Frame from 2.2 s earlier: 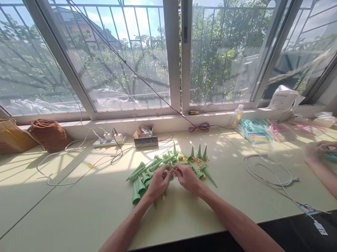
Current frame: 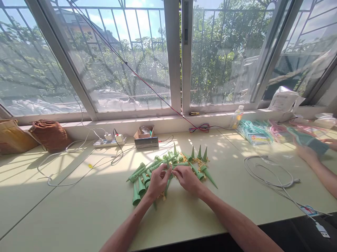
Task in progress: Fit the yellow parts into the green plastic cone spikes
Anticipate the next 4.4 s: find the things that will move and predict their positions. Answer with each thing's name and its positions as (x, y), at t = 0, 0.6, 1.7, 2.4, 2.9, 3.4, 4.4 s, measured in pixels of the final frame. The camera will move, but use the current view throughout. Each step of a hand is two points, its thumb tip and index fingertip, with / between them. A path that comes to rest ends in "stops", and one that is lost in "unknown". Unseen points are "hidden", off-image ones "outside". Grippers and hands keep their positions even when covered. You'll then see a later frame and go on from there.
right hand: (174, 171)/(177, 179) (173, 172)/(172, 173) (173, 172)/(174, 178) (174, 173)/(174, 178) (174, 173)/(176, 179) (174, 173)/(174, 179) (176, 168)/(175, 174)

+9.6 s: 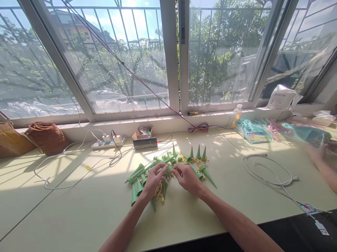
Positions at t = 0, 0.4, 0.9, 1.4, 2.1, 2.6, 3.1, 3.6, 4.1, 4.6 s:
green plastic cone spike: (166, 179) (166, 180) (167, 180) (169, 179) (174, 180) (173, 177) (172, 172) (173, 168) (171, 170) (169, 169)
small yellow plastic part: (172, 170) (172, 170) (173, 170) (173, 169) (174, 168) (174, 167) (175, 166) (177, 164) (174, 166) (173, 167)
left hand: (168, 167)/(170, 168) (168, 167)/(170, 168) (169, 167)/(170, 167) (170, 169)/(169, 166) (175, 173)/(175, 167) (174, 172)/(173, 163) (174, 173)/(172, 165) (174, 172)/(172, 168) (169, 168)/(173, 180) (167, 165)/(176, 178)
right hand: (173, 170)/(174, 175) (173, 170)/(174, 175) (174, 169)/(176, 175) (175, 169)/(176, 174) (175, 167)/(179, 176) (176, 166)/(180, 174) (176, 166)/(181, 174) (178, 164)/(181, 173) (176, 166)/(179, 174) (175, 166)/(177, 175)

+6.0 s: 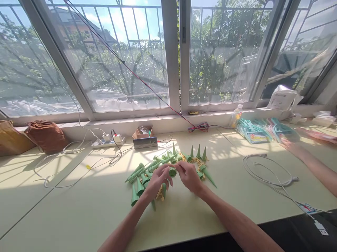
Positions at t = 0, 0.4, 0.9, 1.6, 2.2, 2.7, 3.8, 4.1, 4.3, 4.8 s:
right hand: (176, 165)/(178, 174) (176, 166)/(179, 174) (175, 167)/(179, 175) (174, 168)/(178, 176) (173, 170)/(178, 177) stops

